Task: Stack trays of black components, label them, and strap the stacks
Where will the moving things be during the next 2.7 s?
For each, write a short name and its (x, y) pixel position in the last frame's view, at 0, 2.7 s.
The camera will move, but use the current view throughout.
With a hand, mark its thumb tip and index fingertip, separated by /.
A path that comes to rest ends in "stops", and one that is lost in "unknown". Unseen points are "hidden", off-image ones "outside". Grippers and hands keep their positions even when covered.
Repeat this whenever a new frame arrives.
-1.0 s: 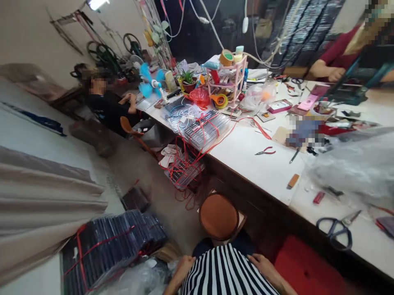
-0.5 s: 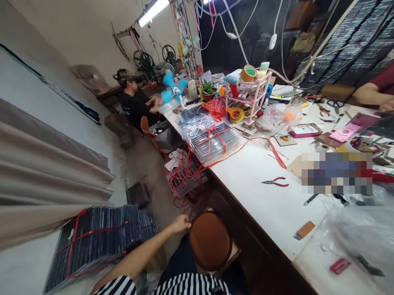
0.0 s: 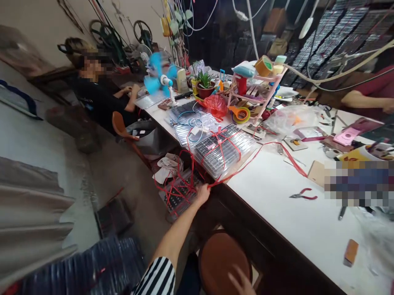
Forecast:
long loose red strap: (219, 182) (198, 207)
left hand: (211, 189)/(211, 188) (168, 199)/(167, 200)
right hand: (229, 255)/(229, 249) (193, 187)/(196, 183)

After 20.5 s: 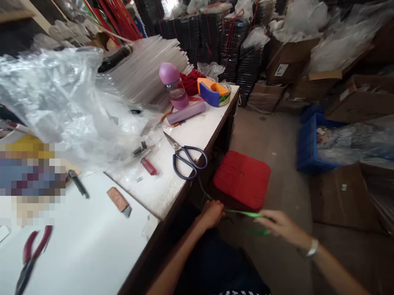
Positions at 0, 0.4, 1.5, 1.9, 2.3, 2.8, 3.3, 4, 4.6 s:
green strap: (243, 214) (340, 159) (254, 170) (244, 180) (235, 179) (245, 179) (253, 200) hidden hidden
left hand: (223, 213)/(223, 213) (192, 198)/(190, 197) (219, 216)/(221, 217) (224, 212)/(226, 213) (233, 203)/(232, 207) (233, 211)/(229, 200) (210, 237)/(213, 227) unknown
right hand: (260, 221)/(259, 228) outside (244, 156)/(247, 154) unknown

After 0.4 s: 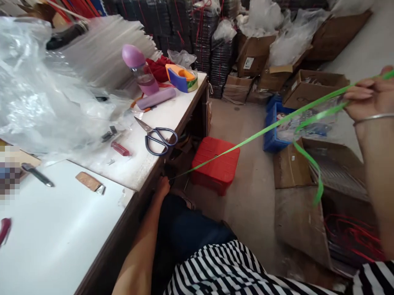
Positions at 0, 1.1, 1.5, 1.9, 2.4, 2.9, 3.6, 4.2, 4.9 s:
green strap: (271, 128) (222, 150) (215, 159) (208, 160) (216, 158) (217, 168) hidden hidden hidden
left hand: (170, 181)/(168, 182) (196, 193)/(198, 194) (200, 189)/(203, 190) (208, 181)/(208, 185) (208, 188)/(206, 180) (185, 206)/(188, 199) unknown
right hand: (385, 78)/(373, 108) (215, 140)/(217, 138) unknown

